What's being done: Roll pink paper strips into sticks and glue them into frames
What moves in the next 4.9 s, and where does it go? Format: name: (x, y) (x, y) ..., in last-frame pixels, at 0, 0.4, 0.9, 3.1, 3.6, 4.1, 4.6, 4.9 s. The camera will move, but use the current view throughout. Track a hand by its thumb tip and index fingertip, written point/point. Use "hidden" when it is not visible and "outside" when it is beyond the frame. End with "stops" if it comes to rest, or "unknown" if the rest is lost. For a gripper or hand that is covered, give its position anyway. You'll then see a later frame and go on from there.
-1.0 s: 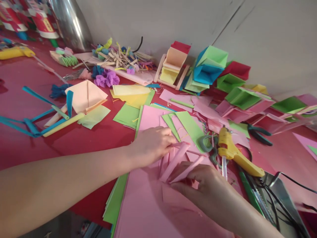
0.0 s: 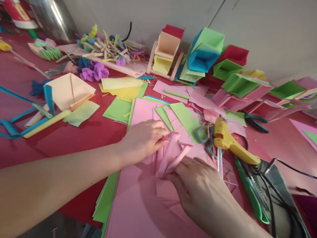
pink paper stick frame: (169, 155) (170, 158) (169, 157) (125, 109) stops
right hand: (175, 171)/(173, 181) (175, 176)/(177, 182) (170, 173)/(173, 179) (246, 136)/(215, 141) (221, 142)/(205, 155) (179, 164)/(176, 150) (198, 148)/(186, 140) (175, 183)/(178, 148)

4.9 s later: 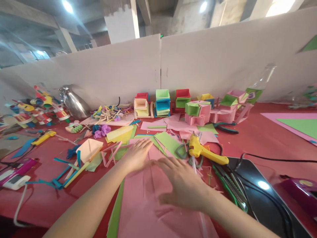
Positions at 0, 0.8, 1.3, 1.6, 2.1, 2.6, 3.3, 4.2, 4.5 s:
pink paper sheet: (161, 175) (161, 175) (159, 155) (160, 156) (161, 149) (155, 148) (158, 153) stops
wide green paper strip: (170, 143) (174, 137) (182, 137) stops
left hand: (158, 161)/(153, 143) (156, 162)/(151, 145) (152, 157)/(150, 142) (147, 152)/(151, 144) (156, 168)/(158, 163) (135, 180)/(148, 155) (151, 171)/(154, 167) (151, 175)/(146, 181) (149, 174)/(152, 176)
right hand: (160, 193)/(157, 165) (183, 155)/(175, 149) (158, 197)/(157, 172) (160, 190)/(161, 186) (160, 170)/(163, 171) (174, 168)/(170, 173) (169, 171)/(168, 177) (172, 176)/(175, 181) (172, 175)/(177, 179)

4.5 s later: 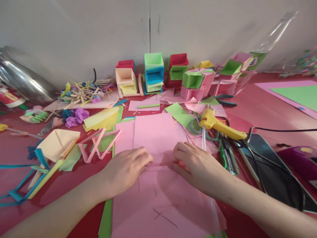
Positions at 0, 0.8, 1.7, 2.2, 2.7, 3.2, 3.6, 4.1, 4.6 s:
left hand: (145, 165)/(149, 167) (151, 170)/(150, 174) (144, 167)/(143, 173) (140, 168)/(137, 176) (148, 167)/(145, 172) (146, 163)/(144, 168) (144, 171)/(143, 169) (141, 165)/(140, 170) (140, 164)/(137, 170)
right hand: (173, 162)/(180, 166) (172, 162)/(174, 164) (173, 164)/(176, 172) (172, 165)/(175, 172) (166, 166)/(168, 170) (170, 161)/(166, 163) (172, 161)/(168, 167) (173, 163)/(175, 170) (172, 158)/(167, 162)

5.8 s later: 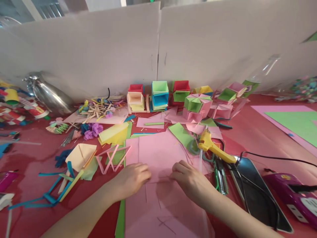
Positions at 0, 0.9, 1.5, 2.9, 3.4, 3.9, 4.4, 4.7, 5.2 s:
left hand: (148, 179)/(145, 184) (142, 183)/(143, 180) (144, 174)/(143, 178) (146, 179)/(142, 184) (147, 180)/(141, 182) (144, 179)/(142, 185) (147, 180)/(141, 183) (144, 175)/(141, 181) (149, 176)/(144, 178)
right hand: (177, 176)/(172, 182) (173, 175)/(174, 181) (169, 172)/(172, 176) (170, 174)/(171, 178) (171, 174)/(170, 178) (170, 173)/(170, 177) (168, 172)/(169, 175) stops

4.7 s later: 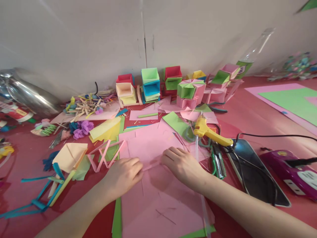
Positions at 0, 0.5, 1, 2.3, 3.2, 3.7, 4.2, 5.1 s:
pink paper sheet: (150, 149) (152, 148) (155, 145) (156, 147) (154, 147) (188, 96) (152, 127) (156, 146)
left hand: (140, 168)/(137, 174) (145, 169)/(140, 171) (146, 163)/(145, 162) (147, 166)/(147, 167) (141, 163)/(141, 163) (144, 164)/(138, 144) (146, 121)/(147, 118) (137, 130)/(140, 130)
right hand: (165, 161)/(166, 165) (165, 159)/(167, 165) (165, 162)/(162, 162) (162, 171)/(161, 163) (169, 164)/(164, 159) (203, 106)/(196, 107) (170, 126)/(171, 133) (169, 141)/(170, 146)

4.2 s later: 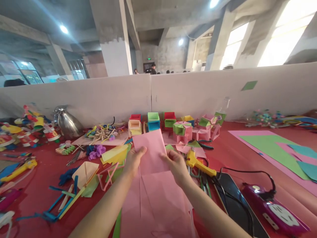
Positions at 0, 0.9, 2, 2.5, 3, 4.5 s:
pink paper sheet: (151, 152) (153, 167) (163, 169) (160, 176) (157, 175) (152, 165)
left hand: (147, 147)/(148, 146) (141, 153)/(142, 154) (148, 160)/(149, 160) (156, 168)/(157, 171) (146, 157)/(148, 161) (143, 155)/(142, 163)
right hand: (161, 152)/(163, 158) (161, 163)/(162, 168) (170, 158)/(171, 157) (163, 165)/(162, 163) (166, 158)/(166, 160) unknown

